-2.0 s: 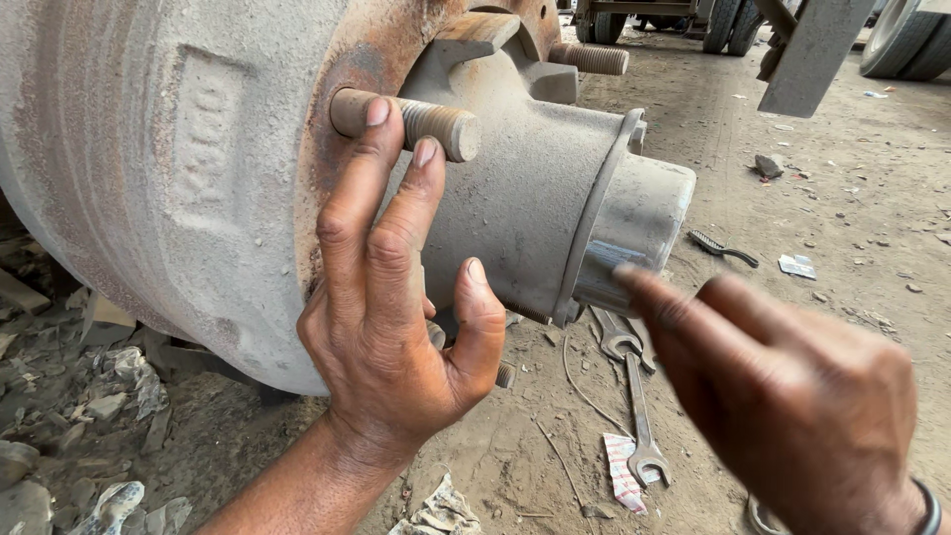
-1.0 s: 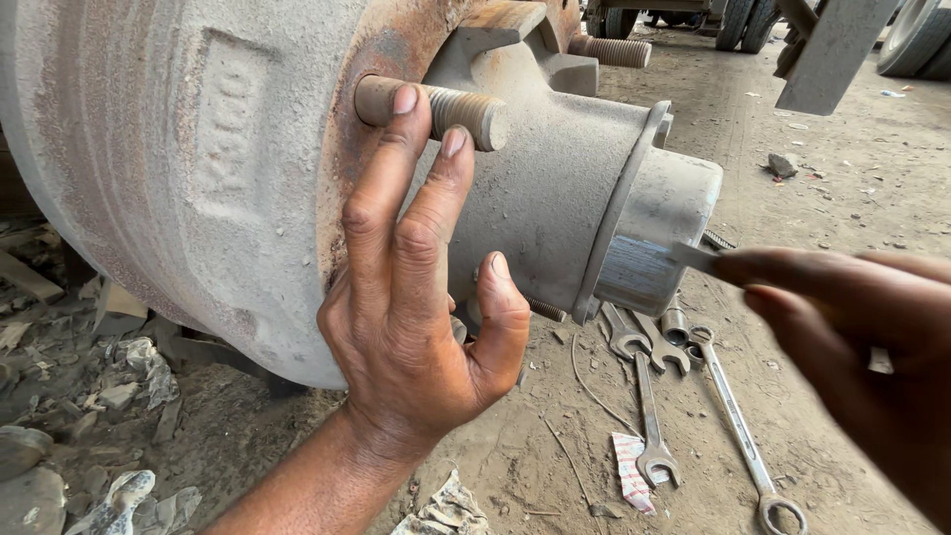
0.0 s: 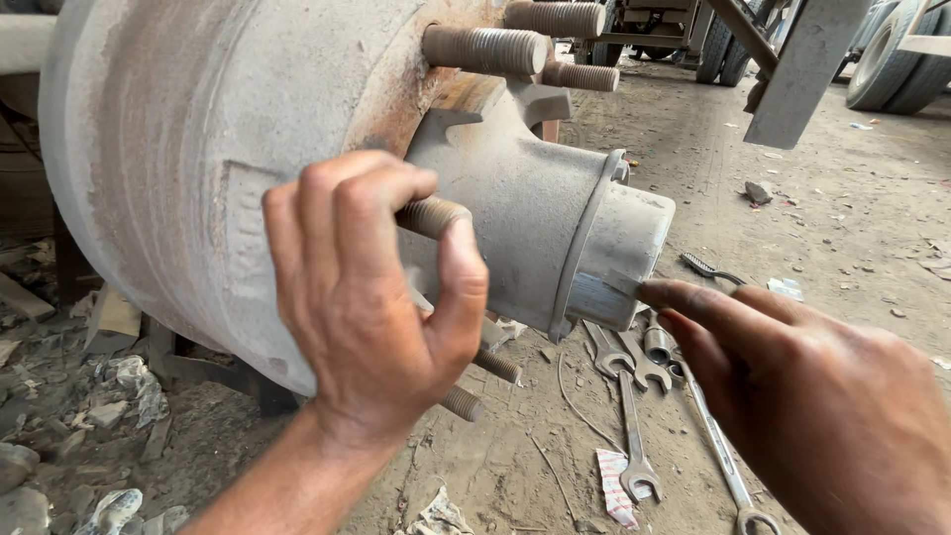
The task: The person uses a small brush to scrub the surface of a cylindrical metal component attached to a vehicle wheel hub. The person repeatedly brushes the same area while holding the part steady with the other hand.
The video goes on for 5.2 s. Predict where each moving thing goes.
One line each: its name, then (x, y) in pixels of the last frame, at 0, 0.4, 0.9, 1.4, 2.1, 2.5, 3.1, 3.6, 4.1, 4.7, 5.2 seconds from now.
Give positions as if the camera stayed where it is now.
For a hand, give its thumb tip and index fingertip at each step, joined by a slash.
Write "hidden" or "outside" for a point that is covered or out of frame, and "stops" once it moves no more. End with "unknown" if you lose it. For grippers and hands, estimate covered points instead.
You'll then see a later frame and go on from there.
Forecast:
small flat metal scraper blade: (624, 285) (620, 272) (610, 289) (605, 295) (602, 296) (641, 298) (607, 285) (597, 285) (607, 290) (624, 301) (627, 302)
left hand: (476, 213)/(443, 179) (479, 229)/(466, 208) (486, 268)/(468, 266) (484, 271)/(468, 275) (483, 275)/(464, 276) (485, 273)/(465, 276) (486, 277)/(468, 280) (486, 281)/(468, 284) (487, 284)/(468, 290) stops
right hand: (682, 346)/(664, 308) (670, 323)/(652, 288) (673, 349)/(652, 308) (664, 356)/(643, 316) (653, 354)/(640, 313) (678, 339)/(656, 297) (670, 346)/(652, 310) (649, 338)/(633, 297) (659, 347)/(642, 310) (658, 335)/(635, 302) (659, 336)/(640, 300)

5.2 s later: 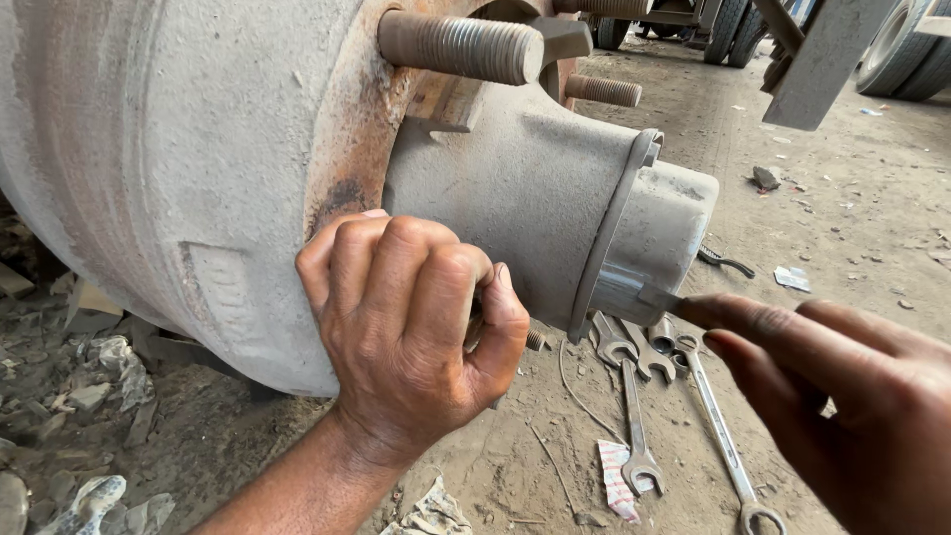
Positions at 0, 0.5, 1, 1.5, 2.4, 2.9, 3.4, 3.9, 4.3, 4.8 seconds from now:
small flat metal scraper blade: (660, 300) (688, 298) (672, 296) (660, 293) (641, 291) (621, 279) (608, 289) (699, 304) (666, 295) (688, 293)
right hand: (696, 339)/(674, 298) (731, 340)/(717, 294) (713, 337)/(697, 298) (700, 333)/(686, 297) (682, 336)/(669, 295) (680, 350)/(673, 300) (672, 343)/(656, 291) (743, 342)/(729, 309) (715, 352)/(701, 309) (730, 347)/(729, 302)

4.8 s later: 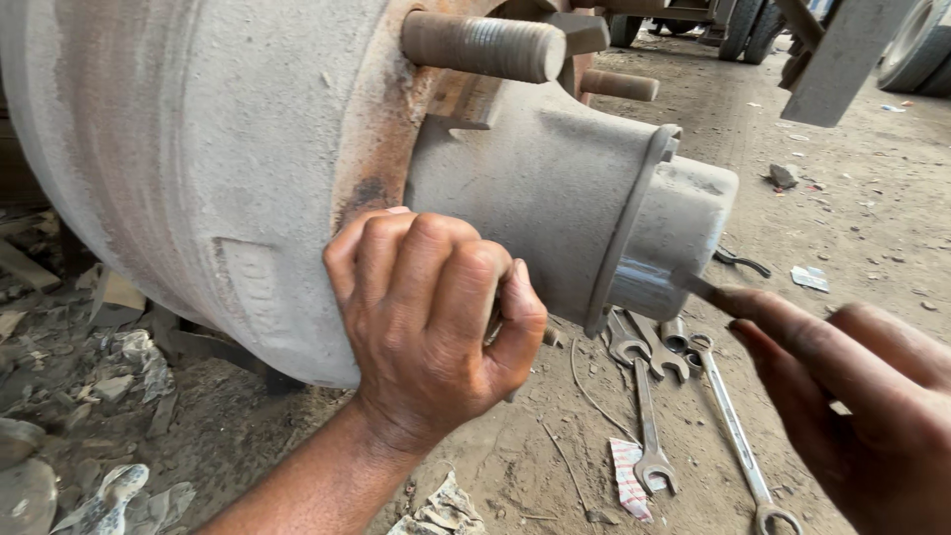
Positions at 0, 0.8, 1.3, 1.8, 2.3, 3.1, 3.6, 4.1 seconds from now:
small flat metal scraper blade: (701, 288) (655, 258) (663, 263) (664, 249) (679, 264) (707, 273) (695, 277) (681, 270)
gray wheel hub with brake drum and studs: (374, 163) (382, 162) (380, 157) (351, 154) (313, 162) (337, 163) (332, 168) (336, 171)
left hand: (517, 270)/(500, 277) (521, 269)/(503, 278) (519, 271)/(502, 277) (529, 269)/(502, 282) (552, 229)/(516, 292) (561, 247)/(523, 303) (562, 251)/(521, 308) (561, 244)/(519, 310)
right hand: (744, 343)/(744, 298) (714, 323)/(703, 282) (722, 337)/(701, 288) (735, 312)/(719, 271) (731, 317)/(734, 287) (753, 331)/(759, 304) (734, 323)/(751, 293) (724, 317)/(732, 285)

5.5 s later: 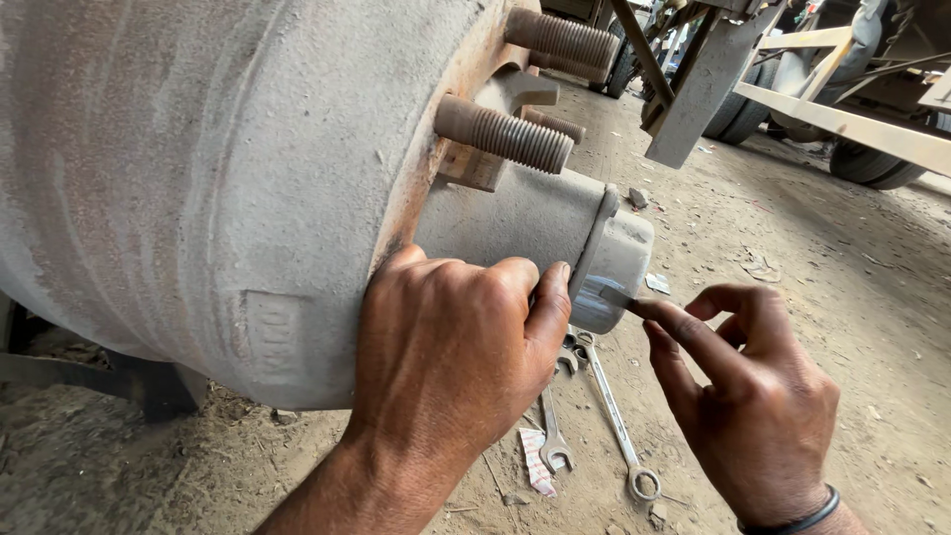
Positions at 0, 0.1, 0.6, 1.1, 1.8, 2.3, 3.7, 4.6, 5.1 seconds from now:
small flat metal scraper blade: (618, 299) (611, 298) (601, 289) (590, 292) (644, 289) (617, 304) (621, 327) (630, 303) (617, 325)
right hand: (650, 328)/(653, 306) (641, 327)/(636, 305) (628, 322)/(637, 301) (619, 320)/(624, 294) (661, 319)/(674, 307) (646, 331)/(649, 315) (632, 352)/(628, 342) (654, 329)/(659, 326) (642, 351)/(642, 336)

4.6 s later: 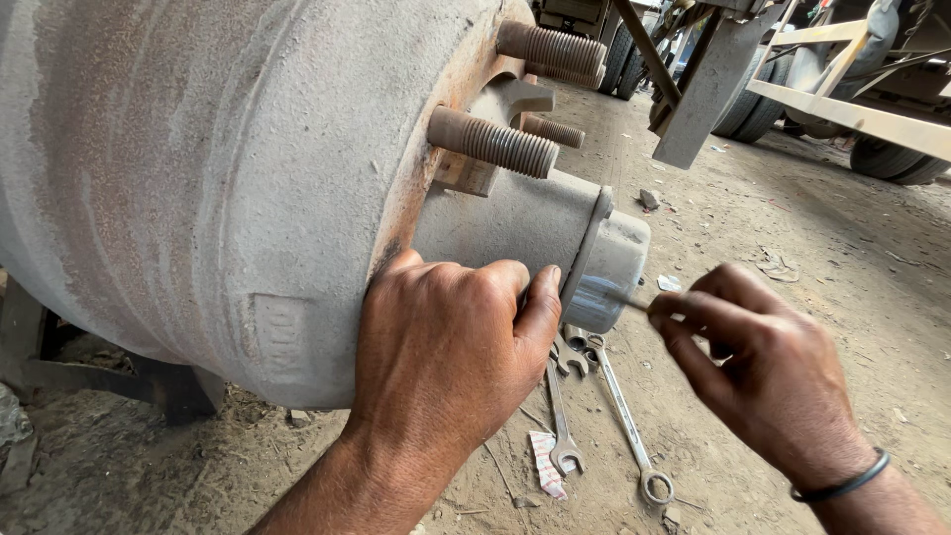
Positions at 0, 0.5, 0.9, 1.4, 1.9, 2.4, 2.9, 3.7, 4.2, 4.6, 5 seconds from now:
small flat metal scraper blade: (629, 302) (617, 324) (639, 291) (614, 322) (618, 298) (644, 305) (658, 305) (634, 285) (624, 302) (595, 302) (601, 292)
gray wheel hub with brake drum and studs: (345, 189) (349, 186) (353, 186) (353, 184) (352, 185) (350, 184) (352, 183) (348, 184) (330, 229) (329, 220) (344, 215)
left hand: (553, 280)/(518, 330) (556, 279)/(521, 330) (557, 279)/(522, 329) (556, 281)/(522, 327) (557, 280)/(523, 328) (556, 281)/(522, 328) (559, 278)/(527, 326) (569, 291)/(521, 329) (567, 256)/(536, 220) (508, 245)/(511, 218) (522, 248)/(528, 245)
right hand: (652, 327)/(658, 324) (641, 349)/(642, 334) (659, 322)/(657, 305) (638, 343)/(633, 323) (637, 317)/(649, 308) (662, 333)/(668, 306) (634, 309)/(646, 294) (661, 326)/(663, 306) (650, 342)/(656, 320) (616, 330)/(629, 316) (637, 322)/(634, 301)

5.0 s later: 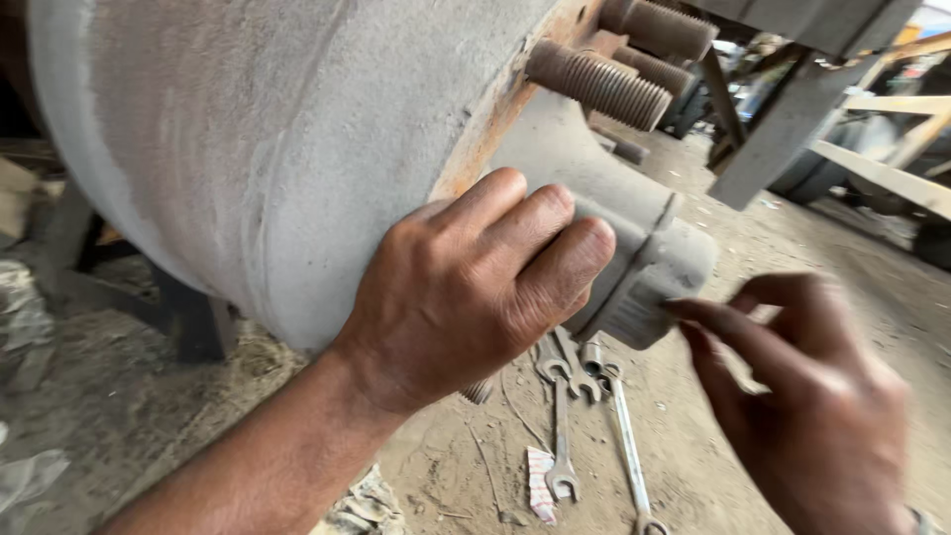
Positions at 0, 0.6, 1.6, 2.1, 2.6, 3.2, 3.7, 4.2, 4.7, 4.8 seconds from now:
small flat metal scraper blade: (654, 300) (658, 331) (636, 330) (623, 312) (634, 307) (676, 321) (675, 329) (680, 320) (681, 318) (659, 304)
gray wheel hub with brake drum and studs: (389, 166) (416, 186) (403, 204) (406, 193) (427, 184) (445, 184) (461, 194) (486, 198) (498, 193) (497, 194)
left hand: (579, 232)/(588, 228) (576, 227)/(572, 216) (588, 243)/(559, 219) (592, 259)/(558, 249) (597, 253)/(554, 254) (593, 255)/(545, 262) (593, 246)/(548, 257) (576, 250)/(541, 256) (564, 249)/(528, 257) (575, 236)/(525, 256)
right hand: (692, 339)/(692, 315) (692, 368)/(697, 339) (668, 362)/(674, 352) (659, 353)/(667, 337) (663, 342)/(666, 327) (686, 342)/(671, 308) (698, 358)/(702, 317) (696, 347)/(696, 328) (701, 346)/(702, 328) (684, 344)/(692, 329)

